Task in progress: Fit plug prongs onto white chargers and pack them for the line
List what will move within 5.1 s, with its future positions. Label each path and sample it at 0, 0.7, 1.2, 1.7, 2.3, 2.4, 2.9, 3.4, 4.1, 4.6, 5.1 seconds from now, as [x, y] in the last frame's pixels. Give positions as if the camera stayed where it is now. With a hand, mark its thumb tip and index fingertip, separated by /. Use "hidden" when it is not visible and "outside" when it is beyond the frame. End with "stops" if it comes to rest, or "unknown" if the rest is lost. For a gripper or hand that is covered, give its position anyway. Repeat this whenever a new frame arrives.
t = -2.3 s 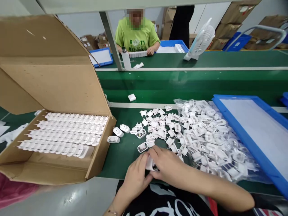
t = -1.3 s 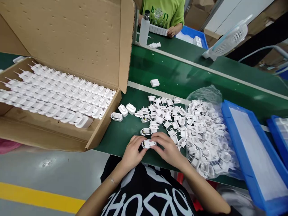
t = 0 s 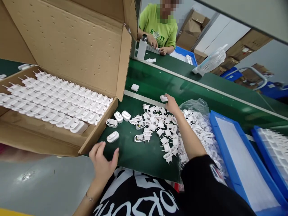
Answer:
white charger body: [164, 98] [140, 150] [134, 151] [133, 154] [136, 156] [135, 157] [136, 158] [137, 160] [113, 140] stops
white charger body: [135, 88] [135, 88] [135, 88] [135, 88] [135, 88] [135, 88] [135, 88] [135, 88] [179, 104] [177, 106] [137, 158]
white plug prong cap: hidden hidden hidden [149, 149] [139, 157] [139, 157] [139, 158] [138, 160] hidden hidden hidden
left hand: [116, 148]/[110, 144] [140, 156]/[141, 150] [136, 154]/[136, 148] [134, 165]/[134, 146] [137, 160]/[138, 155] [137, 160]/[139, 156] [137, 161]/[140, 155] [135, 162]/[138, 158] [116, 157]/[113, 153] [127, 163]/[132, 159] [136, 162]/[139, 153]
right hand: [166, 105]/[163, 98] [156, 137]/[148, 129] [153, 124]/[150, 122] [150, 148]/[150, 145] [142, 159]/[137, 155] [141, 159]/[136, 156] [141, 159]/[136, 157] [139, 159]/[136, 160] [177, 105]/[179, 102] [173, 109]/[176, 101] [153, 146]/[150, 141]

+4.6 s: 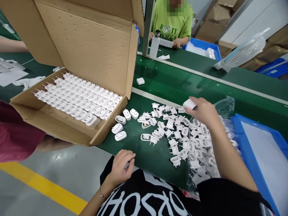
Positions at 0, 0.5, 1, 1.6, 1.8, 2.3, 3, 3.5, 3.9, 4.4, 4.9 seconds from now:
white charger body: [189, 105] [142, 155] [140, 152] [140, 152] [140, 152] [140, 152] [139, 154] [140, 155] [133, 151] [128, 139] [128, 139]
white charger body: [140, 81] [140, 81] [140, 81] [140, 81] [157, 88] [156, 149] [158, 149] [158, 149] [158, 149] [158, 149] [165, 155]
white plug prong cap: [154, 140] [154, 140] [155, 146] [122, 150] [118, 156] [132, 161] [140, 153] [140, 154] [133, 151] hidden hidden
left hand: [131, 158]/[136, 156] [141, 159]/[144, 150] [132, 161]/[133, 156] [121, 152]/[124, 145] [118, 158]/[120, 152] [129, 160]/[132, 157] [137, 156]/[135, 143] [138, 157]/[140, 153] [132, 155]/[133, 149] [145, 164]/[147, 161] [160, 158]/[164, 147]
right hand: [184, 109]/[188, 100] [160, 146]/[157, 140] [158, 148]/[156, 147] [160, 96]/[162, 91] [157, 89]/[162, 84] [164, 157]/[159, 146] [143, 155]/[139, 152] [142, 155]/[138, 153] [138, 156]/[134, 146] [168, 134]/[162, 135] [180, 147]/[177, 145]

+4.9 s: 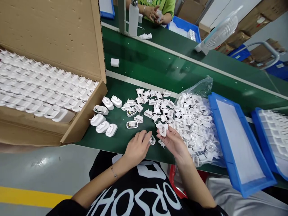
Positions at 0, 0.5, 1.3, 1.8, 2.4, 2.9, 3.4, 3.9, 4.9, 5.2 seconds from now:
white charger body: [152, 140] [143, 142] [137, 141] [138, 140] [118, 138] [108, 125] stops
white charger body: [115, 62] [115, 62] [115, 62] [115, 62] [115, 62] [146, 87] [135, 140] [134, 141] stops
white plug prong cap: [162, 129] [152, 135] [140, 140] [140, 140] hidden hidden hidden hidden hidden hidden
white plug prong cap: hidden hidden hidden hidden hidden hidden [160, 128] [145, 135] [136, 141] [134, 137]
left hand: [148, 143]/[151, 132] [149, 148]/[143, 132] [139, 143]/[137, 131] [139, 145]/[139, 136] [118, 141]/[115, 138] [127, 145]/[129, 141] [134, 143]/[134, 139] [134, 144]/[134, 137] [134, 143]/[135, 140] [131, 145]/[132, 138]
right hand: [165, 130]/[163, 128] [154, 136]/[154, 135] [144, 141]/[137, 139] [142, 140]/[139, 141] [149, 103]/[146, 94] [151, 96]/[150, 93] [157, 128]/[160, 122] [148, 136]/[146, 132] [140, 143]/[137, 138] [142, 140]/[138, 135]

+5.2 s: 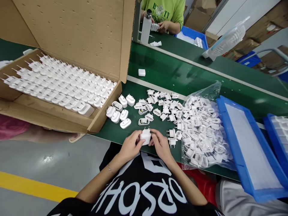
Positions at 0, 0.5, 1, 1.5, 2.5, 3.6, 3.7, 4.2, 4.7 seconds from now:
white charger body: [145, 137] [136, 144] [118, 124] stops
white charger body: [142, 73] [142, 73] [152, 75] [156, 130] [147, 137] [148, 139] [147, 138] [127, 138] [124, 128]
white charger body: hidden hidden hidden [151, 74] [151, 74] [151, 74] [151, 74] [151, 74] [168, 84]
white plug prong cap: [146, 132] [134, 136] hidden hidden hidden hidden hidden hidden hidden
white plug prong cap: hidden hidden hidden hidden [166, 123] [148, 139] [147, 139] hidden hidden
left hand: [143, 139]/[144, 133] [133, 145]/[136, 137] [121, 129]/[114, 126] [148, 145]/[148, 133] [144, 141]/[146, 134] [145, 143]/[146, 138] [144, 141]/[146, 139] [128, 140]/[127, 135] [131, 141]/[132, 142]
right hand: [153, 135]/[149, 131] [139, 154]/[137, 138] [157, 81]/[153, 72] [156, 136]/[154, 129] [165, 123]/[162, 120] [147, 141]/[145, 137] [147, 141]/[145, 137] [163, 103]/[160, 99] [169, 91]/[167, 84]

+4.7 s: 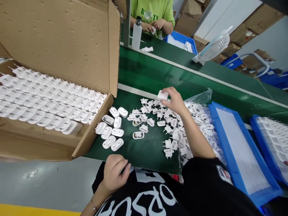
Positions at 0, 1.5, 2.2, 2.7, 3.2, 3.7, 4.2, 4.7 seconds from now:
white charger body: [163, 95] [142, 155] [140, 156] [143, 155] [124, 153] [124, 146] stops
white charger body: hidden hidden hidden [125, 77] [125, 77] [132, 75] [150, 154] [152, 156]
white plug prong cap: hidden [161, 141] [142, 155] [143, 154] hidden hidden hidden hidden
left hand: [126, 162]/[127, 163] [141, 157]/[142, 151] [140, 157]/[142, 151] [141, 159]/[143, 155] [123, 155]/[119, 154] [121, 155]/[108, 154] [141, 167]/[141, 158] [147, 158]/[149, 150]
right hand: [164, 102]/[162, 95] [162, 141]/[159, 139] [145, 157]/[140, 154] [145, 157]/[141, 153] [147, 128]/[143, 118] [130, 77]/[130, 74] [147, 164]/[147, 156] [167, 154]/[170, 148]

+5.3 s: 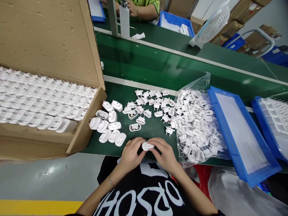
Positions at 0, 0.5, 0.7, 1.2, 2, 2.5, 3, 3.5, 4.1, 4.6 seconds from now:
white charger body: [147, 146] [148, 146] [148, 147] [143, 152] [127, 143] stops
white charger body: [135, 127] [135, 127] [135, 127] [135, 127] [135, 127] [135, 127] [135, 127] [146, 146] [146, 148] [132, 127]
white charger body: [102, 65] [102, 65] [102, 65] [102, 65] [102, 65] [102, 65] [102, 65] [102, 65] [102, 65] [166, 76]
white plug prong cap: [141, 121] [141, 121] [141, 121] [141, 121] [140, 120] [153, 140] [148, 159] [148, 145] [146, 147] hidden
left hand: [146, 147]/[146, 142] [146, 148]/[147, 145] [145, 149]/[146, 144] [142, 155]/[142, 148] [142, 157]/[142, 145] [146, 162]/[144, 153] [153, 167]/[147, 156] [144, 158]/[140, 145] [143, 152]/[144, 146] [144, 150]/[148, 148]
right hand: [151, 147]/[147, 145] [150, 148]/[147, 143] [151, 149]/[149, 142] [153, 142]/[149, 141] [153, 123]/[141, 122] [154, 136]/[149, 134] [157, 180]/[156, 157] [151, 148]/[146, 145] [149, 147]/[143, 144] [165, 86]/[163, 74]

